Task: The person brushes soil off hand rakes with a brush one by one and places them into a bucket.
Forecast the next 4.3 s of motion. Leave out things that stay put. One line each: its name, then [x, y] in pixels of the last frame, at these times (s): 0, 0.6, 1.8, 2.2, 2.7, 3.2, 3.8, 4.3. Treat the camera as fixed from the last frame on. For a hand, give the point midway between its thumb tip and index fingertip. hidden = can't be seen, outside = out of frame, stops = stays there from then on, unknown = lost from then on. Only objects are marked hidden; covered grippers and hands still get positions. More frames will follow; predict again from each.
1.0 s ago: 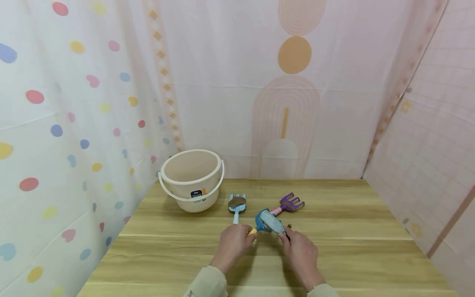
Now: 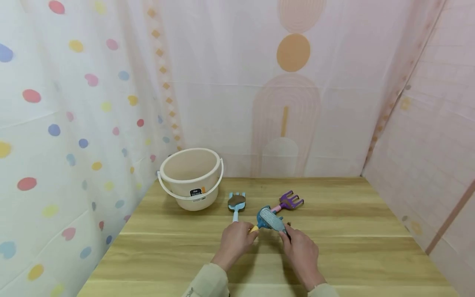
gray-blue cleaning brush: [276, 224] [285, 221] [285, 215] [278, 219] [282, 214] [276, 218] [282, 213] [274, 216]
blue hand rake with yellow handle: [258, 226] [259, 227] [257, 222] [256, 222] [255, 222] [256, 221] stops
left hand: [245, 233] [246, 232] [245, 228] [243, 228] [242, 228] [242, 226] stops
right hand: [271, 228] [277, 226] [277, 218] [271, 223] [272, 220] [270, 222] [276, 217] [270, 220]

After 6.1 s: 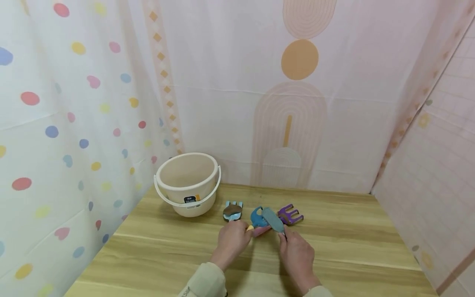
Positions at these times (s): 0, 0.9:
gray-blue cleaning brush: [276, 224] [289, 224]
right hand: [270, 229] [280, 228]

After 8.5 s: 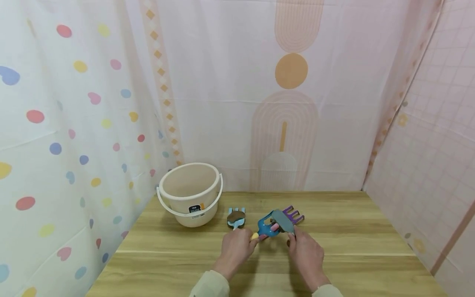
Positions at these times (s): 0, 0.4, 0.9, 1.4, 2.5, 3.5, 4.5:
gray-blue cleaning brush: [286, 225] [277, 230] [283, 230] [285, 233] [277, 232] [283, 233] [298, 224]
right hand: [279, 229] [270, 234] [275, 235] [277, 238] [272, 236] [280, 236] [291, 229]

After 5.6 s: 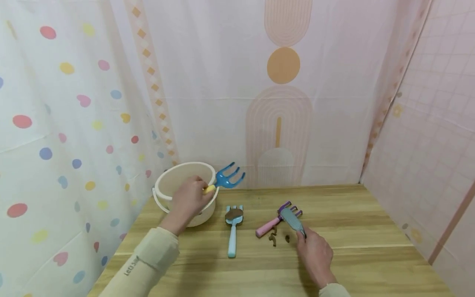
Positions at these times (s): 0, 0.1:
blue hand rake with yellow handle: [215, 186] [204, 181]
left hand: [199, 191] [189, 188]

